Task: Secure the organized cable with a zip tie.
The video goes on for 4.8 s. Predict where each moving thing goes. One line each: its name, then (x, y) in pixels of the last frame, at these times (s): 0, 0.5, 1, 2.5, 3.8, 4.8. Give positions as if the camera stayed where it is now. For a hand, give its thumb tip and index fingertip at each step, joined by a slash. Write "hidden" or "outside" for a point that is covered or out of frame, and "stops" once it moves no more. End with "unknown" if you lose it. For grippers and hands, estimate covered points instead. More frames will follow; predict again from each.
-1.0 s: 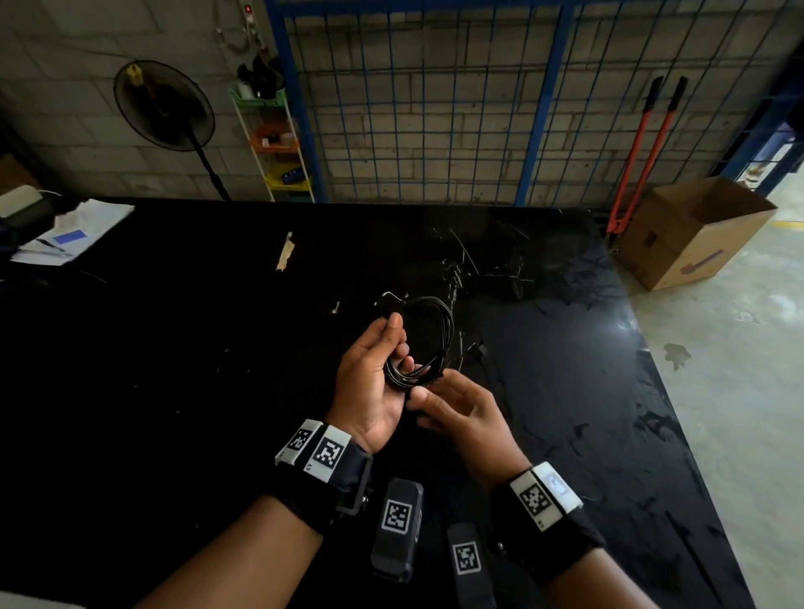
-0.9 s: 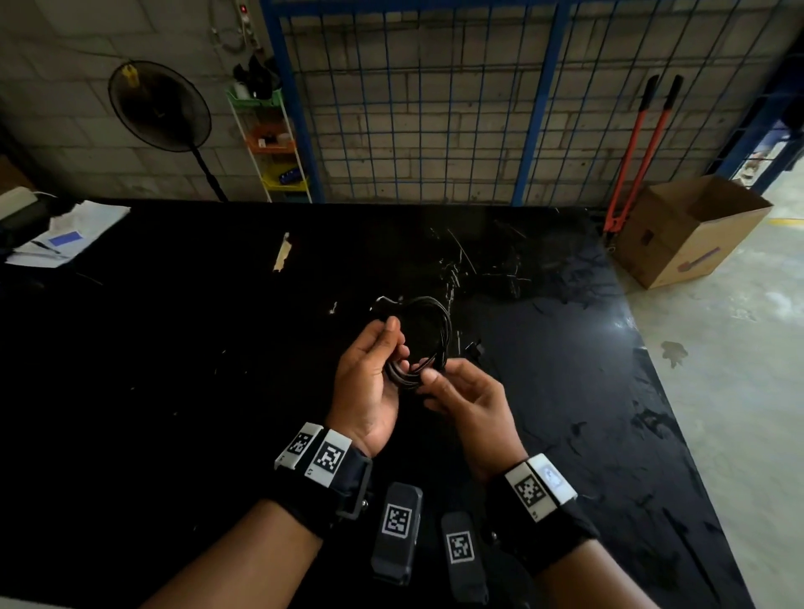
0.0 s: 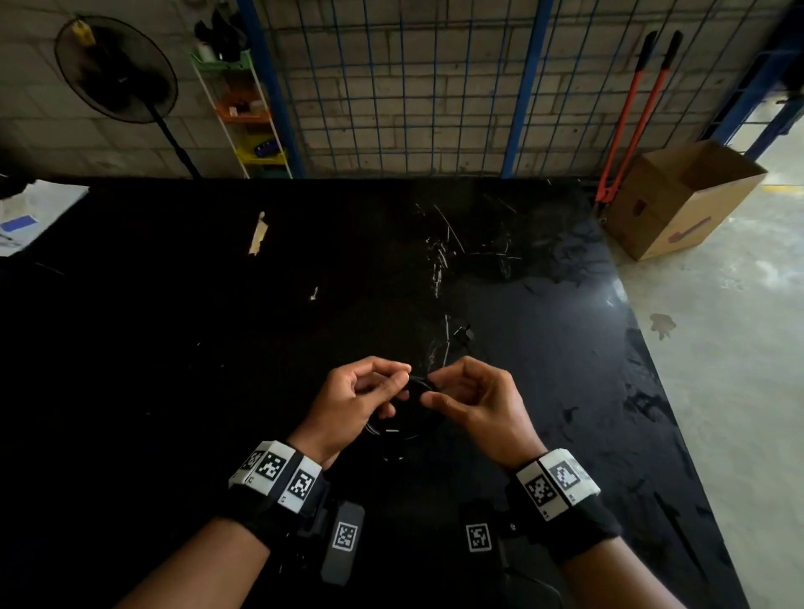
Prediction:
coiled black cable: (402, 407) (370, 383) (356, 385) (424, 369) (424, 396) (436, 390)
small black cable tie: (464, 334) (464, 334) (463, 329) (433, 335) (445, 371) (484, 379)
left hand: (404, 376)/(408, 371) (367, 357)/(368, 360) (347, 361)/(350, 363) (420, 365)/(427, 346) (424, 389)/(437, 385) (409, 427)/(408, 398)
right hand: (426, 398)/(434, 381) (464, 346)/(476, 342) (461, 327)/(465, 332) (445, 374)/(456, 368) (459, 386)/(454, 380) (485, 384)/(496, 372)

